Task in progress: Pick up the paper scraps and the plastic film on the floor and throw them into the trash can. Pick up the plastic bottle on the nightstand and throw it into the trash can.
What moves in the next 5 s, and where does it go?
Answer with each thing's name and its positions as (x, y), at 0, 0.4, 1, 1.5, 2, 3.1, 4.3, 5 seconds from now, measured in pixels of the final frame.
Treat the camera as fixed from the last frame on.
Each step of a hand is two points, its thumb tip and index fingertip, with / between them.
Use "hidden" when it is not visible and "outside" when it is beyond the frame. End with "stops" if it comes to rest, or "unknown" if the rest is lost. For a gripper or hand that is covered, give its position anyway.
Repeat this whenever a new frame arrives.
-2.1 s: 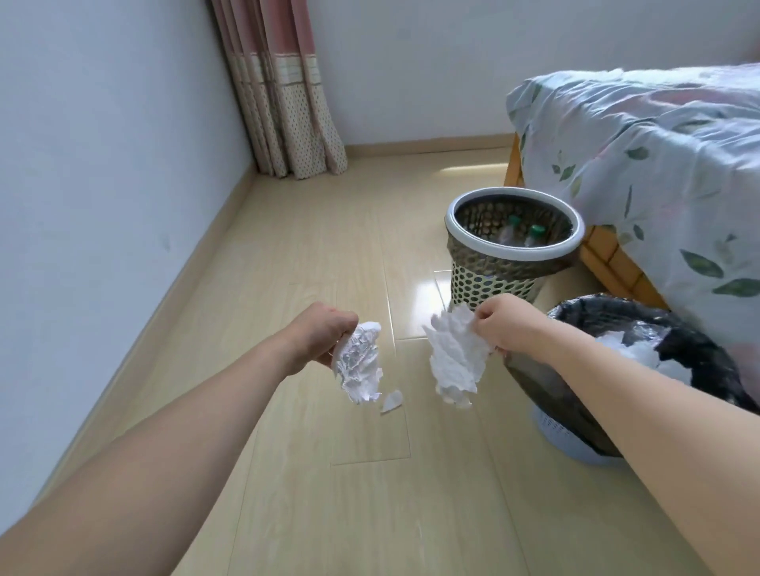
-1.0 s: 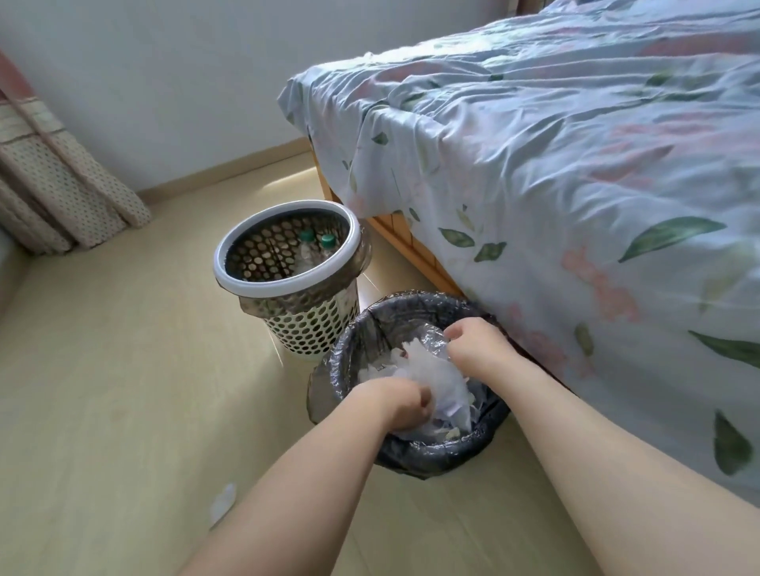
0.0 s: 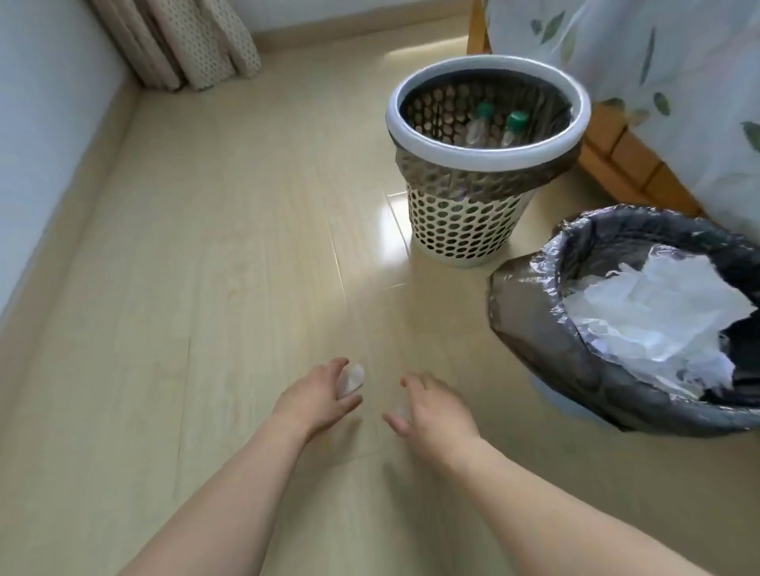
small flat paper scrap: (350, 380) (348, 382) (342, 376) (473, 268) (636, 264) hidden hidden hidden
small crumpled paper scrap: (403, 411) (441, 382) (511, 328) (585, 270) (706, 273) hidden hidden hidden
left hand: (360, 392)/(345, 362) (343, 383)/(336, 393) (336, 376)/(333, 379) (468, 271)/(465, 287) (626, 250)/(631, 259) unknown
right hand: (389, 411)/(402, 385) (396, 404)/(401, 416) (389, 380)/(396, 385) (594, 241)/(576, 266) (709, 257)/(698, 267) unknown

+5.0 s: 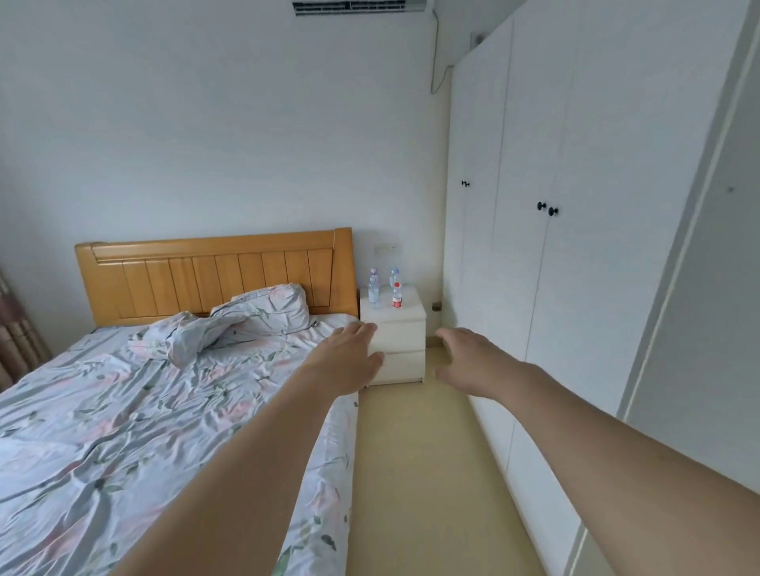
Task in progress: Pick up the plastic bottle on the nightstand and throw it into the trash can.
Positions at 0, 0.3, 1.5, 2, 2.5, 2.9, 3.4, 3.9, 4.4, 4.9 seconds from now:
clear bottle with pale blue label: (373, 292) (373, 292) (373, 292) (373, 292) (373, 289) (359, 265) (312, 270) (307, 369) outside hidden
red-capped bottle with red label: (397, 296) (397, 296) (397, 296) (397, 296) (387, 291) (376, 265) (329, 259) (306, 334) (330, 510) outside
left hand: (382, 349)/(375, 321) (395, 284)/(390, 268) (369, 245)/(369, 240) (373, 277)/(376, 276) (372, 278)/(372, 279) (358, 253)/(356, 253) (316, 253)/(305, 251) (314, 332)/(299, 339) (387, 520)/(397, 561) unknown
right hand: (438, 369)/(436, 327) (439, 296)/(438, 273) (393, 249)/(395, 247) (392, 275)/(392, 275) (388, 278)/(387, 279) (375, 254)/(374, 254) (325, 249)/(322, 250) (300, 314)/(291, 318) (323, 477)/(310, 493) outside

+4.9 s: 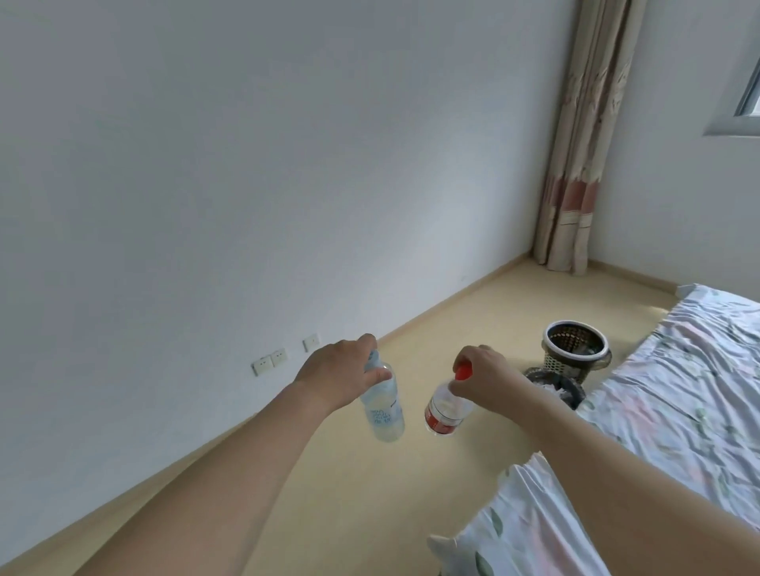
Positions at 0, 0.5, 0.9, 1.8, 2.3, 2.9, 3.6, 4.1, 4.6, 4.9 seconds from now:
clear bottle with pale blue label: (381, 403) (393, 281) (484, 245) (577, 280) (569, 337) hidden hidden hidden hidden hidden
red-capped bottle with red label: (448, 406) (435, 291) (505, 257) (592, 277) (577, 329) (593, 254) hidden hidden hidden hidden
left hand: (389, 365)/(368, 355) (393, 251)/(384, 248) (479, 221)/(476, 219) (583, 260)/(583, 258) (573, 323)/(575, 322) (627, 251)/(635, 253) (690, 279)/(727, 284) (720, 437)/outside unknown
right hand: (453, 381)/(454, 370) (437, 276)/(441, 271) (510, 251)/(516, 246) (596, 277)/(599, 279) (578, 329)/(581, 330) (624, 258)/(638, 264) (627, 300)/(659, 316) (608, 441)/(672, 494) unknown

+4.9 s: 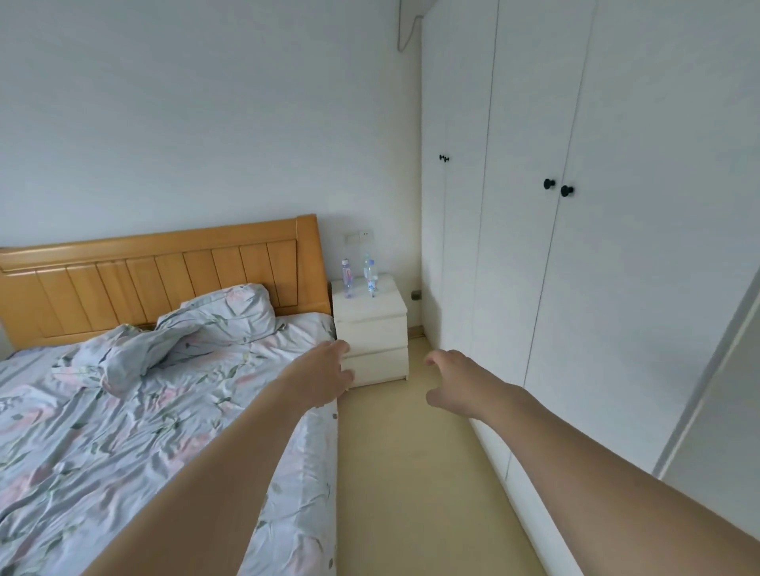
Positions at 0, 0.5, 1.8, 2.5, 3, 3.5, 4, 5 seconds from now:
white-capped bottle with pink label: (348, 280) (348, 280) (348, 280) (347, 280) (351, 270) (313, 263) (273, 317) outside
blue-capped bottle with blue label: (372, 279) (372, 279) (372, 279) (369, 281) (369, 270) (336, 261) (281, 304) outside
left hand: (354, 369)/(350, 344) (364, 270)/(358, 259) (341, 238)/(338, 237) (346, 260)/(344, 261) (350, 249)/(348, 250) (316, 240)/(309, 242) (277, 281)/(269, 287) outside
right hand: (432, 392)/(423, 356) (412, 280)/(405, 266) (369, 236)/(369, 234) (368, 259)/(368, 259) (366, 246)/(366, 246) (333, 237)/(332, 237) (282, 272)/(277, 275) outside

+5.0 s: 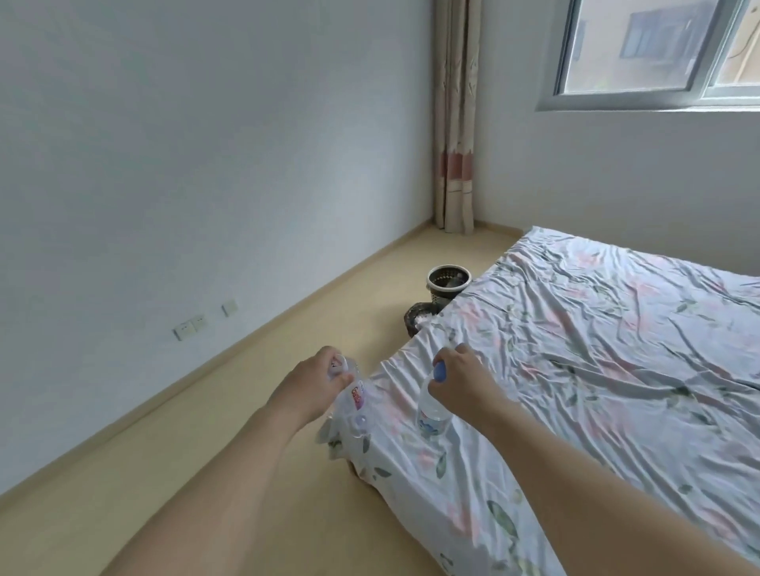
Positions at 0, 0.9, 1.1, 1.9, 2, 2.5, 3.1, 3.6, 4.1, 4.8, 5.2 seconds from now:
white-capped bottle with pink label: (351, 400) (232, 246) (244, 232) (326, 186) (337, 181) (384, 167) (426, 197) (441, 254) hidden hidden hidden
blue-capped bottle with blue label: (435, 403) (279, 249) (282, 234) (348, 193) (356, 187) (393, 173) (432, 196) (443, 251) (435, 210) hidden hidden
left hand: (351, 370)/(342, 359) (231, 228)/(223, 228) (242, 215)/(237, 216) (330, 175)/(329, 175) (341, 172)/(340, 172) (388, 163)/(389, 161) (427, 193)/(429, 193) (440, 252)/(442, 251) (438, 206)/(442, 207) (442, 177)/(454, 177) (371, 215)/(381, 218)
right hand: (435, 376)/(436, 363) (274, 233)/(281, 231) (277, 220)/(286, 219) (350, 184)/(356, 184) (359, 180)/(364, 179) (400, 170)/(406, 170) (438, 199)/(441, 201) (444, 255)/(447, 256) (441, 210)/(447, 213) (427, 182)/(440, 182) (335, 224)/(341, 229)

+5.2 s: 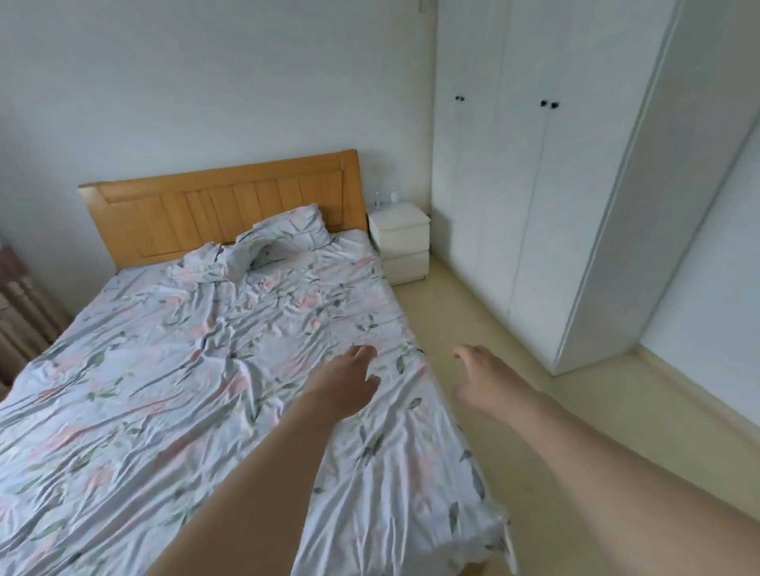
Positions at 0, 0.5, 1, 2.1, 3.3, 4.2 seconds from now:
left hand: (378, 372)/(375, 347) (501, 284)/(493, 272) (538, 217)/(531, 212) (423, 153)/(418, 153) (386, 172)/(383, 173) (383, 180)/(379, 183)
right hand: (452, 391)/(451, 354) (569, 289)/(561, 269) (576, 218)/(568, 209) (452, 149)/(447, 145) (401, 167)/(400, 167) (389, 171)/(389, 171)

